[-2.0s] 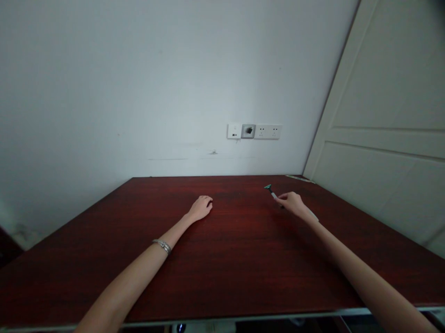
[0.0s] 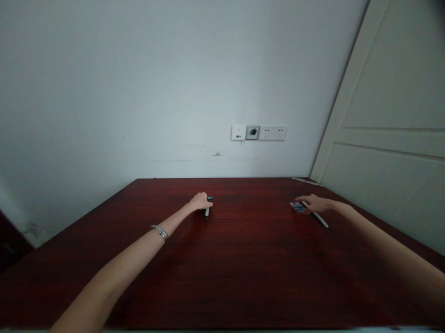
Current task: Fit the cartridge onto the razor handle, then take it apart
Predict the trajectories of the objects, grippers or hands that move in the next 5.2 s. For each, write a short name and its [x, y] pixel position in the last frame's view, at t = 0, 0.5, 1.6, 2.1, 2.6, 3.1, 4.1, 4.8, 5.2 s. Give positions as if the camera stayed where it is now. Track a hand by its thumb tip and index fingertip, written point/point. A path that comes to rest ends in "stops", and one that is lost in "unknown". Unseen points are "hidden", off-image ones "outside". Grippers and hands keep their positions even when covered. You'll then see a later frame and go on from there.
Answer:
clear plastic cartridge case: hidden [298, 205] [255, 200] [227, 206] stops
white toothbrush: [318, 216] [318, 216] [318, 216] [318, 216] [318, 216] [315, 211] [310, 209] [249, 209] [244, 211]
left hand: [210, 205]/[206, 208] [210, 207]/[206, 209] [195, 193]/[193, 199] [194, 192]/[193, 198] [195, 193]/[194, 199] [189, 191]/[190, 196] [196, 192]/[195, 197] stops

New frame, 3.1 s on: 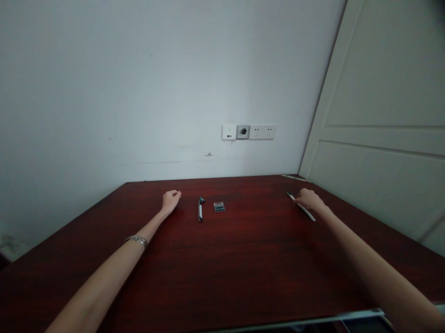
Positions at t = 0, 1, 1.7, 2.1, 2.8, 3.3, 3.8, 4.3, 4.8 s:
silver and black razor handle: [200, 211] [200, 211] [200, 211] [200, 211] [199, 210] [199, 209] [213, 200] [215, 200] [218, 203]
black razor cartridge: [202, 200] [202, 200] [202, 200] [202, 200] [201, 200] [200, 199] [215, 184] [215, 181] [212, 185]
white toothbrush: [301, 206] [296, 205] [237, 208] [232, 210] [230, 212] [228, 212] [229, 220] stops
left hand: [180, 192]/[181, 198] [186, 193]/[186, 199] [186, 192]/[186, 197] [186, 192]/[186, 197] [205, 209]/[197, 211] [201, 211]/[197, 211] [213, 199]/[211, 207] [215, 199]/[214, 208] [199, 179]/[210, 184]
right hand: [294, 201]/[297, 201] [291, 201]/[295, 203] [235, 207]/[238, 202] [233, 209]/[235, 205] [233, 201]/[234, 205] [231, 200]/[232, 204] [222, 195]/[220, 193] [218, 195]/[216, 194] [216, 196]/[216, 197]

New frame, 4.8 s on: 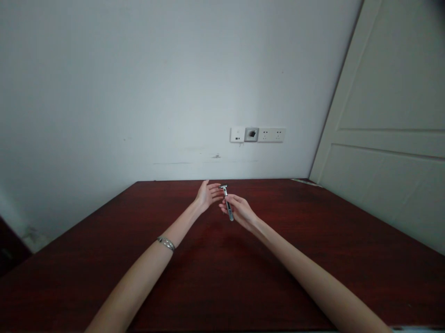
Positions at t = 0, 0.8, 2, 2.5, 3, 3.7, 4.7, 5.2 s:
silver and black razor handle: [228, 204] [228, 216] [231, 212] [231, 212] [234, 208] hidden [222, 195] [223, 196]
black razor cartridge: [223, 187] [219, 199] [207, 201] [203, 205] [207, 212] hidden hidden hidden
white toothbrush: [244, 222] [244, 222] [244, 222] [244, 222] [244, 222] [244, 222] [243, 214] [240, 208]
left hand: [209, 180]/[220, 186] [215, 189]/[230, 191] [207, 190]/[218, 193] [200, 191]/[211, 197] [205, 188]/[210, 194] [228, 205]/[227, 197] [226, 200]/[226, 196] [227, 200]/[226, 196]
right hand: [226, 197]/[226, 198] [223, 199]/[221, 211] [227, 197]/[225, 209] [228, 195]/[225, 208] [231, 193]/[226, 203] unknown

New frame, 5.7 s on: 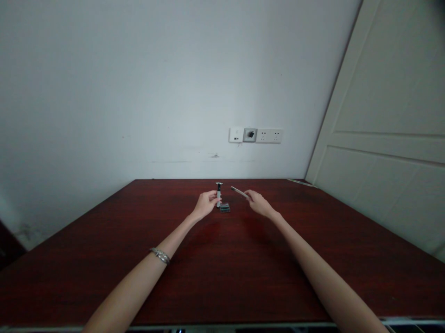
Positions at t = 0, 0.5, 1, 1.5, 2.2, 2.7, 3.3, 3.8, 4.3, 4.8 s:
white toothbrush: [245, 195] [235, 187] [236, 188] [241, 188] [235, 189] [237, 189] [240, 187] [235, 189] [233, 190] [237, 187]
right hand: [248, 198]/[244, 195] [245, 192]/[233, 184] stops

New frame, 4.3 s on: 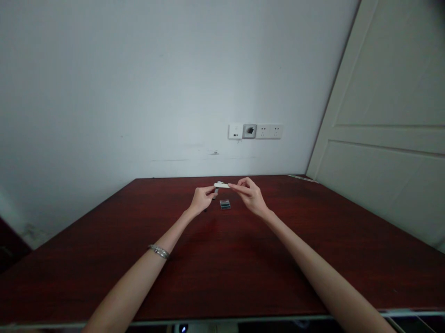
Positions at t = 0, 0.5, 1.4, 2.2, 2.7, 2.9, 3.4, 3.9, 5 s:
silver and black razor handle: [216, 191] [216, 191] [224, 200] [221, 202] stops
white toothbrush: [232, 187] [235, 184] [239, 184] [238, 186] [236, 187] [241, 185] [237, 187] stops
left hand: [216, 194]/[219, 187] [217, 195]/[220, 187] [226, 202]/[227, 203] [224, 204]/[225, 204] [227, 204]/[227, 204] [227, 204]/[227, 204] [224, 204]/[225, 204] [225, 205]/[226, 205] [226, 208]/[227, 207]

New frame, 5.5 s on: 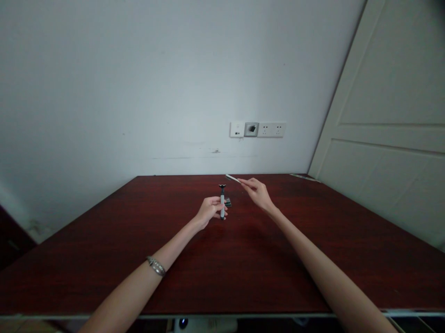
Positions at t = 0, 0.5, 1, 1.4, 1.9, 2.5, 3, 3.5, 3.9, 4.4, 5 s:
silver and black razor handle: [222, 202] [216, 190] [217, 192] [218, 194] [218, 194] [218, 194] [217, 192] [218, 193] [219, 193] [222, 193] [225, 195]
white toothbrush: [241, 181] [237, 183] [234, 185] [236, 184] [234, 187] [233, 189] [237, 184] [236, 186] [238, 181] [245, 179] [232, 189]
left hand: [227, 205]/[228, 203] [217, 194]/[219, 190] [218, 197]/[220, 193] [219, 198]/[222, 195] [219, 199]/[223, 193] [218, 197]/[223, 191] [217, 196]/[221, 192] [219, 196]/[222, 193] [219, 197]/[223, 192] [226, 196]/[226, 190] [231, 198]/[229, 193]
right hand: [244, 184]/[239, 179] [241, 186]/[234, 180] [239, 188]/[232, 182] [240, 187]/[234, 182] [239, 190]/[232, 185] [239, 191]/[231, 186] [241, 187]/[234, 181] [241, 188]/[235, 183] [243, 185]/[237, 180] [248, 184]/[243, 176] [235, 196]/[230, 185]

